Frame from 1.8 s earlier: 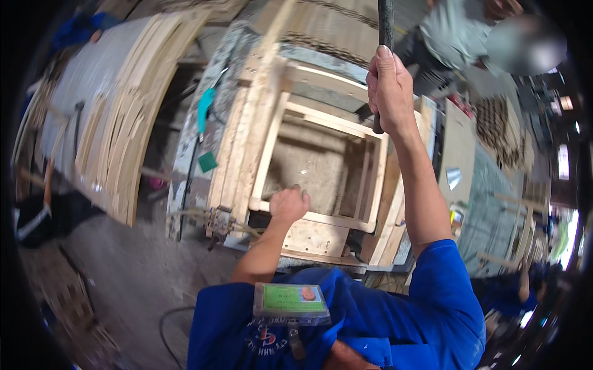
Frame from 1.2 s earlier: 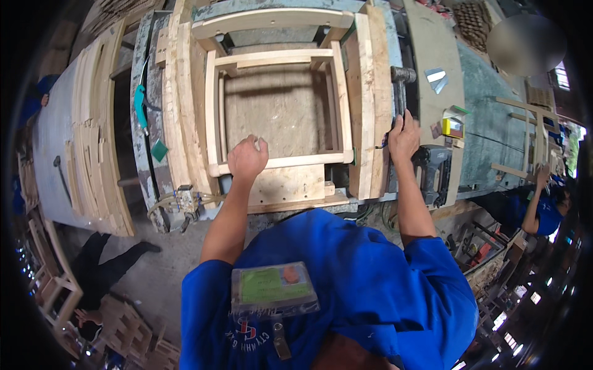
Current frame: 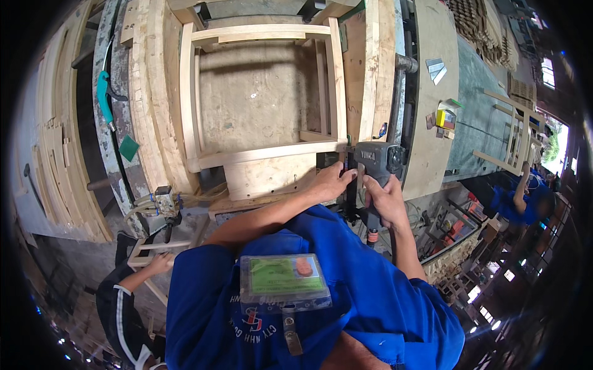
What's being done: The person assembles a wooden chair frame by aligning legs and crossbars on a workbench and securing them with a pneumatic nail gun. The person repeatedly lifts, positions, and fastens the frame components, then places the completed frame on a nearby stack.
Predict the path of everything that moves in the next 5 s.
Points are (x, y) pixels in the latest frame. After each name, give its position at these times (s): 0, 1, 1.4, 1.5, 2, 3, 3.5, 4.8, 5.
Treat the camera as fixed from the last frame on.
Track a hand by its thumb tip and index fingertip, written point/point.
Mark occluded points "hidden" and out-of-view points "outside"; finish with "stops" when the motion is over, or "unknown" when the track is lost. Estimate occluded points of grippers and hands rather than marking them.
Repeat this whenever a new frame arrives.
gray pneumatic nail gun: (374, 176) (353, 41) (352, 40) (356, 47) (360, 36) (197, 17) (210, 15) (235, 148) (233, 151)
left hand: (356, 171)/(343, 176) (341, 54)/(341, 52) (341, 52)/(342, 52) (339, 53)/(338, 47) (339, 29)/(337, 11) (161, 36)/(176, 25) (177, 51)/(201, 43) (235, 161)/(241, 156) (232, 163)/(238, 156)
right hand: (365, 178)/(367, 184) (352, 33)/(350, 42) (349, 30)/(348, 39) (349, 37)/(351, 46) (359, 33)/(354, 32) (225, 35)/(203, 13) (226, 31)/(215, 11) (231, 159)/(229, 156) (228, 165)/(227, 160)

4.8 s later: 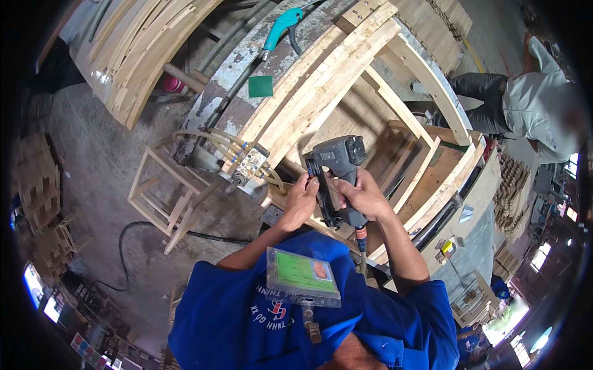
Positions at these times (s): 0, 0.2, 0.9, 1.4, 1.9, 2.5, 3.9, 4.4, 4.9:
gray pneumatic nail gun: (335, 172) (331, 174) (419, 222) (418, 322) (380, 324) (424, 326) (398, 273) (429, 236) (408, 189)
silver strip of nails: (466, 217) (466, 217) (466, 217) (466, 217) (466, 214) (438, 289) hidden hidden hidden
left hand: (316, 178)/(318, 176) (312, 177)/(315, 175) (370, 243)/(376, 214) (380, 301)/(379, 289) (462, 213)/(465, 203) (441, 284)/(440, 281) (397, 241)/(395, 244) (403, 197)/(413, 216) (377, 158)/(391, 176)
right hand: (335, 180)/(331, 175) (329, 181)/(326, 176) (420, 222)/(419, 209) (418, 324)/(421, 320) (379, 323)/(379, 322) (419, 322)/(423, 316) (404, 274)/(410, 263) (385, 258)/(391, 261) (371, 227)/(380, 222)

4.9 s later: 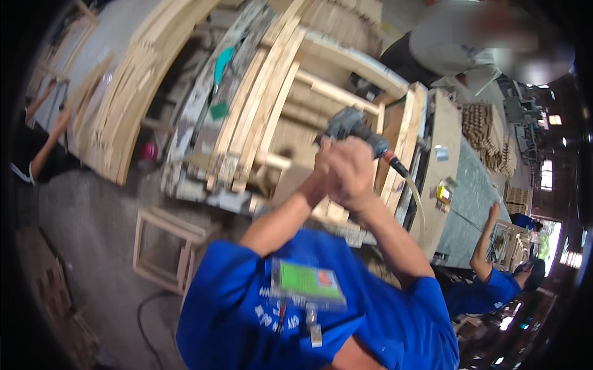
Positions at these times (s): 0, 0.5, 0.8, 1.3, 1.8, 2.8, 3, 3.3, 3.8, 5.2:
gray pneumatic nail gun: (350, 131) (303, 156) (294, 164) (292, 166) (321, 89) (331, 95) (373, 141) (424, 220) (433, 234) (433, 234)
wooden chair frame: (320, 116) (320, 116) (320, 116) (320, 116) (320, 116) (320, 116) (320, 116) (320, 116) (320, 116) (411, 115)
metal valve lever: hidden (219, 195) (219, 195) (219, 195) (219, 195) (219, 195) (219, 195) (213, 170) (236, 171) hidden
left hand: (326, 135)/(344, 143) (281, 166)/(302, 170) (276, 170)/(294, 170) (277, 172)/(295, 171) (306, 110)/(304, 107) (313, 115)/(312, 113) (306, 144)/(306, 137) (219, 162)/(211, 154) (242, 162)/(233, 151) (389, 40)/(393, 34)
right hand: (334, 169)/(334, 155) (310, 157)/(301, 162) (296, 173)/(292, 167) (291, 178)/(288, 170) (320, 86)/(316, 87) (330, 97)/(328, 96) (369, 155)/(371, 143) (416, 227)/(432, 219) (417, 218)/(427, 213) (420, 213)/(409, 205)

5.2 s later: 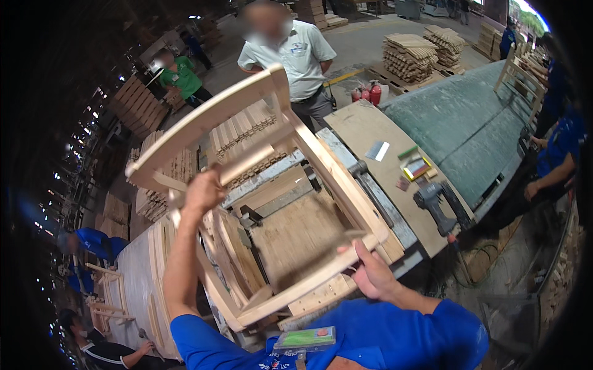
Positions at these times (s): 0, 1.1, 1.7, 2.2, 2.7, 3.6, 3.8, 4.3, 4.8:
wooden chair frame: (269, 208) (478, 100) (484, 102) (481, 111) stops
wooden chair frame: outside outside outside outside outside outside outside outside (244, 305)
left hand: (220, 186)/(218, 179) (470, 123)/(464, 114) (469, 134)/(463, 128) (333, 342)/(337, 343) outside outside unknown
right hand: (357, 245)/(348, 246) (529, 166)/(531, 167) (510, 121)/(510, 124) (473, 163)/(473, 153) (410, 291)/(408, 284) outside outside outside (371, 192)/(341, 147)

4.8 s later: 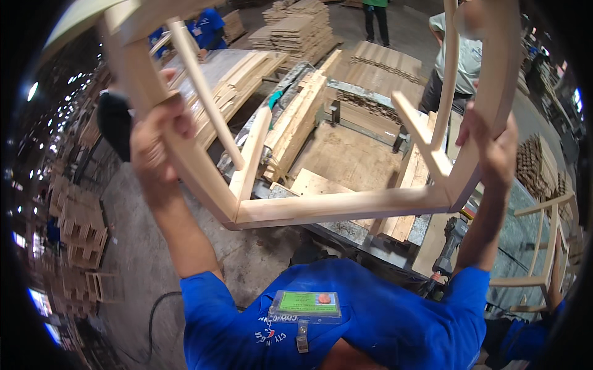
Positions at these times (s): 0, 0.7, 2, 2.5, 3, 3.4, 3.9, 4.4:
wooden chair frame: (315, 102) (366, 125) (351, 159) (347, 153) (350, 158) (349, 161) (350, 159) (352, 151)
metal valve lever: hidden hidden (258, 154) (258, 154) (241, 179) (245, 174) (247, 170) (253, 152)
left hand: (174, 100)/(175, 75) (316, 90)/(315, 85) (324, 174)/(316, 180) (322, 159)/(322, 158) (233, 172)/(226, 169) (238, 159)/(237, 161) (242, 154)/(237, 146) (260, 143)/(258, 136)
right hand: (471, 111)/(471, 86) (421, 153)/(425, 150) (376, 171)/(382, 162) (356, 121)/(359, 133) (356, 120)/(360, 134) (356, 120)/(360, 134) (356, 120)/(360, 135) (356, 126)/(358, 124)

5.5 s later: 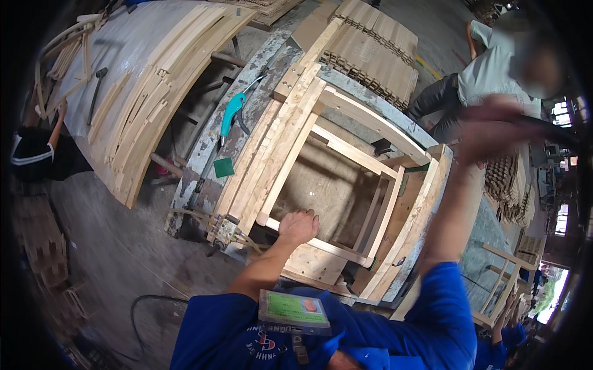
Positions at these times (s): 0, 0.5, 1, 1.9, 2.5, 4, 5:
black mallet: (536, 127) (496, 107) (460, 187) (427, 233) stops
gray pneumatic nail gun: (429, 299) (429, 299) (429, 299) (429, 299) (414, 303) (409, 190) (379, 163)
left hand: (317, 217)/(309, 217) (318, 217)/(311, 217) (317, 218)/(309, 217) (314, 220)/(312, 217) (367, 291)/(366, 283) (402, 191)/(401, 197) (364, 153)/(372, 157)
right hand: (465, 94)/(461, 100) (468, 99)/(443, 100) (477, 173)/(463, 175) (422, 290)/(437, 285) (410, 304)/(409, 305) (417, 182)/(410, 190) (375, 186)/(389, 164)

